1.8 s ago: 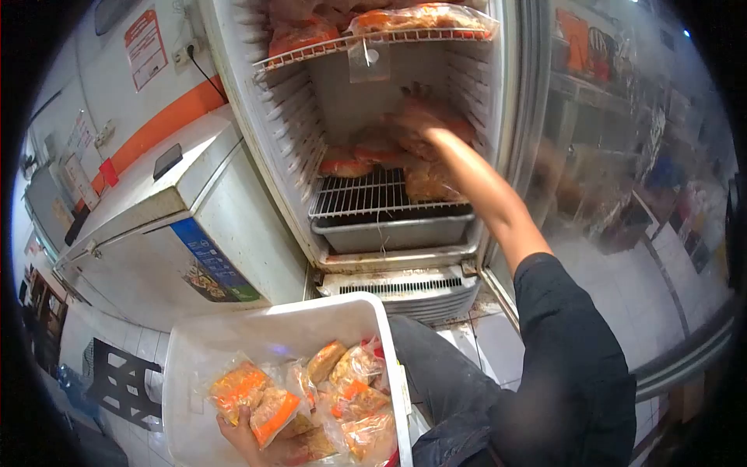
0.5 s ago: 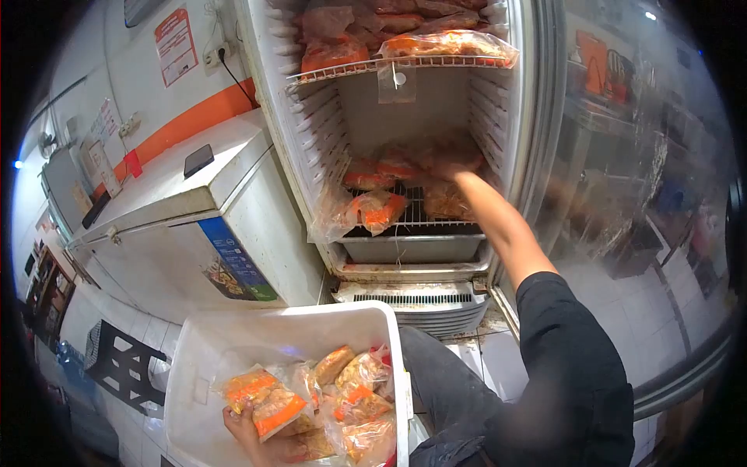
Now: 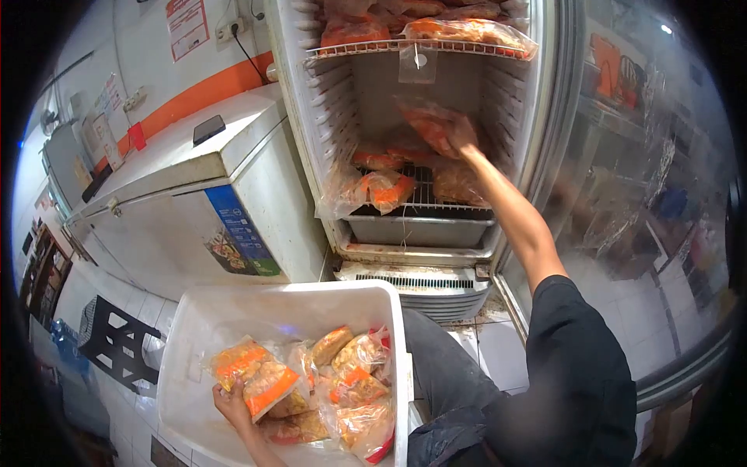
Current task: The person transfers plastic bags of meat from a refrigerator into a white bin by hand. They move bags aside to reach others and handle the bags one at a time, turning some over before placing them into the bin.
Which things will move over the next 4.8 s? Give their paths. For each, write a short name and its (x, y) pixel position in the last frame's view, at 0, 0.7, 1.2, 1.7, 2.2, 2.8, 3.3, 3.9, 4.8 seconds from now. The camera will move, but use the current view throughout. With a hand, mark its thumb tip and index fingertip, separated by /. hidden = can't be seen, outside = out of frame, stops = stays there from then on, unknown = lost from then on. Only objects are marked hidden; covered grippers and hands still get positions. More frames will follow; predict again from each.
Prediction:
orange-striped meat bag, folded in the middle: (254, 376) (261, 376) (254, 381) (251, 381) (246, 379) (249, 383) (248, 381) (247, 381) (232, 378)
clear bag of pinkish meat: (431, 125) (354, 190) (350, 187) (350, 187) (350, 187) (350, 187) hidden hidden hidden
clear bag of yellowish meat: (459, 184) (459, 184) (459, 184) (456, 176) (447, 156) (362, 141) (353, 173) (366, 173) (366, 173)
left hand: (239, 382)/(225, 381) (242, 382)/(231, 382) (236, 386)/(226, 387) (230, 385)/(221, 385) (226, 386)/(217, 386) (227, 387)/(218, 388) (225, 388)/(216, 390) (224, 389)/(216, 388) (213, 390)/(207, 388)
right hand: (443, 123)/(438, 113) (374, 212)/(368, 178) (397, 174)/(394, 166) (475, 148)/(474, 139) (468, 110)/(464, 100) (357, 88)/(356, 80) (350, 120)/(355, 113) (388, 134)/(391, 126) (451, 133)/(459, 121)

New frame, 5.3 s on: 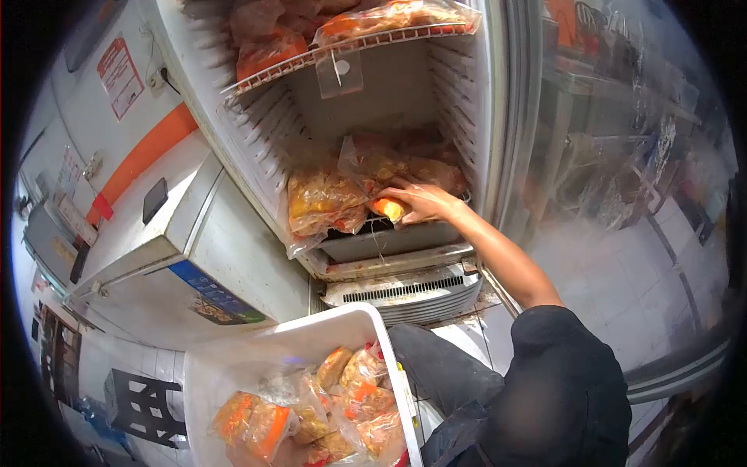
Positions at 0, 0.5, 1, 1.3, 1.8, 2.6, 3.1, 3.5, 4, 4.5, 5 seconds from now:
orange-striped meat bag, folded in the middle: (253, 425) (252, 431) (260, 425) (265, 423) (262, 428) (261, 426) (255, 356) (305, 256) (385, 96) (404, 97) hidden
red-labelled bag of dark meat: hidden hidden hidden hidden (396, 93) (403, 162) stops
left hand: (237, 440)/(231, 438) (237, 445)/(235, 444) (245, 439)/(241, 438) (248, 435)/(243, 434) (243, 442)/(236, 439) (241, 440)/(234, 436) (228, 370)/(216, 361) (258, 312)/(239, 286) (292, 409)/(282, 400) (288, 399)/(276, 391) (277, 413)/(269, 406)
right hand: (400, 224)/(380, 193) (409, 148)/(417, 144) (413, 156)/(419, 151) (411, 149)/(416, 144) (384, 79)/(386, 72) (396, 139)/(400, 134) (305, 309)/(292, 310) (344, 238)/(329, 224) (407, 77)/(397, 79) (399, 67)/(403, 69) (394, 101)/(403, 95)

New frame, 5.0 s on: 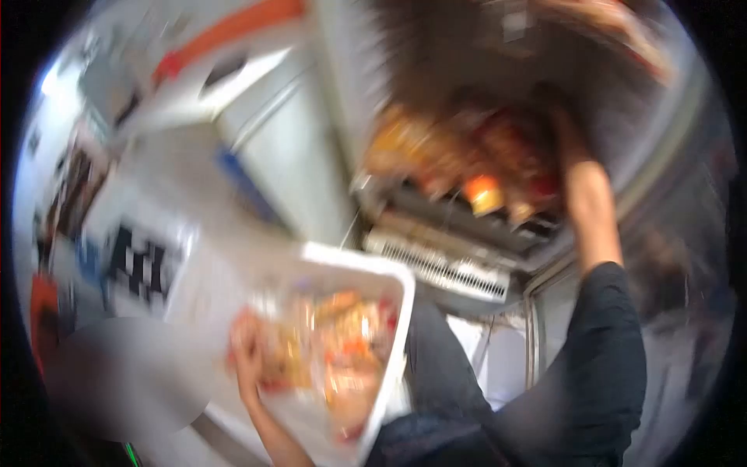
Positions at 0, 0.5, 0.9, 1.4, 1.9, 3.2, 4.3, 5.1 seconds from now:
orange Sagala meat bag: (350, 343) (350, 343) (356, 356) (340, 346) (261, 291) (252, 299) (252, 307) (251, 309)
left hand: (264, 341)/(259, 329) (235, 342)/(236, 341) (223, 348)/(224, 348) (225, 345)/(226, 345) (237, 339)/(244, 335) (241, 350)/(238, 335) (250, 346)/(235, 333) (249, 349)/(232, 336)
right hand: (532, 84)/(542, 83) (303, 278)/(310, 265) (341, 361)/(344, 352) (330, 347)/(329, 338) (282, 308)/(282, 305) (288, 332)/(281, 323) (284, 345)/(272, 320) (285, 347)/(273, 320)

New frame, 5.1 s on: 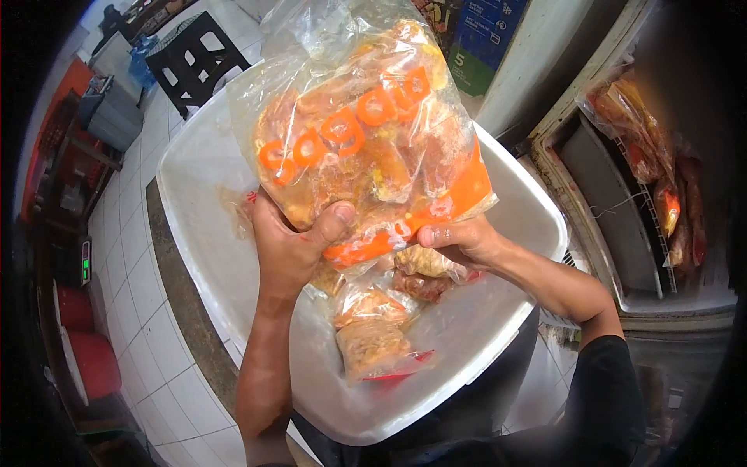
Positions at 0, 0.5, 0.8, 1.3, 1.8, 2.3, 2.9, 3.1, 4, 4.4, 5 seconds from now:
orange Sagala meat bag: (364, 140) (478, 130) (694, 192) (713, 181) hidden hidden hidden hidden hidden hidden hidden
red-labelled bag of pale meat: (376, 348) (376, 348) (376, 348) (376, 348) (376, 348) (376, 348) (367, 291) (376, 291) (380, 266) stops
orange Sagala meat bag: (371, 307) (371, 307) (371, 307) (371, 307) (371, 307) (371, 307) (371, 307) (371, 307) (354, 327) (346, 304) (398, 238)
left hand: (351, 204)/(320, 159) (309, 207)/(285, 138) (327, 203)/(313, 141) (260, 306)/(238, 277) (247, 282)/(234, 253) (288, 193)/(275, 184) (274, 185)/(264, 184) (282, 195)/(272, 190) (275, 193)/(268, 188) (271, 187)/(265, 185) (379, 229)/(384, 197)
right hand: (419, 235)/(400, 176) (526, 197)/(513, 186) (688, 261)/(681, 240) (720, 181)/(720, 178) (708, 179)/(710, 180) (417, 252)/(397, 230) (376, 231)/(379, 237) (383, 213)/(388, 223) (328, 300)/(329, 292) (325, 278)/(346, 282) (503, 81)/(457, 137)

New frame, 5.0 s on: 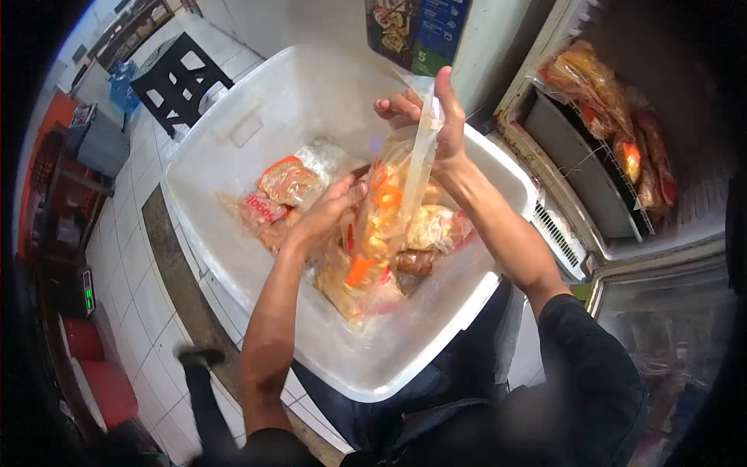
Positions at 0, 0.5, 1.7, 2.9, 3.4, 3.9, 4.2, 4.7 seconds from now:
orange Sagala meat bag: (386, 204) (465, 194) (501, 164) hidden hidden hidden hidden hidden
orange Sagala meat bag: (311, 231) (311, 231) (311, 231) (311, 231) (311, 231) (336, 190) stops
left hand: (370, 194)/(371, 173) (377, 200)/(379, 181) (290, 174)/(305, 144) (281, 165)/(278, 152) (286, 169)/(279, 176) (283, 173)/(276, 181) (279, 175)/(272, 182) (277, 164)/(271, 172)
right hand: (447, 70)/(419, 115) (442, 71)/(403, 98) (426, 141)/(402, 100) (666, 95)/(672, 92) (398, 131)/(397, 118) (343, 186)/(355, 198) (345, 179)/(363, 173) (334, 179)/(353, 174)

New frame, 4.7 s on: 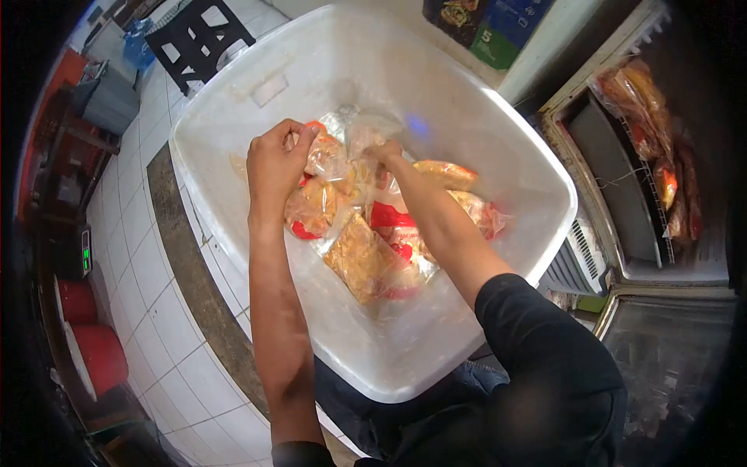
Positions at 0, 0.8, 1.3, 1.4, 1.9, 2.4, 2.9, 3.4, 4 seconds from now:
orange Sagala meat bag: (365, 158) (332, 112) (388, 106) (391, 104) (384, 103) (638, 161) hidden hidden hidden
left hand: (314, 128)/(303, 136) (324, 123)/(322, 100) (318, 150)/(337, 113) (320, 155)/(339, 112) (308, 160)/(326, 116) (331, 143)/(342, 98) (368, 153)/(353, 115) (340, 151)/(338, 133) (243, 120)/(245, 140)
right hand: (362, 151)/(382, 149) (372, 73)/(355, 80) (455, 66)/(414, 77) (459, 72)/(416, 80) (449, 82)/(409, 92) (617, 194)/(593, 171) unknown

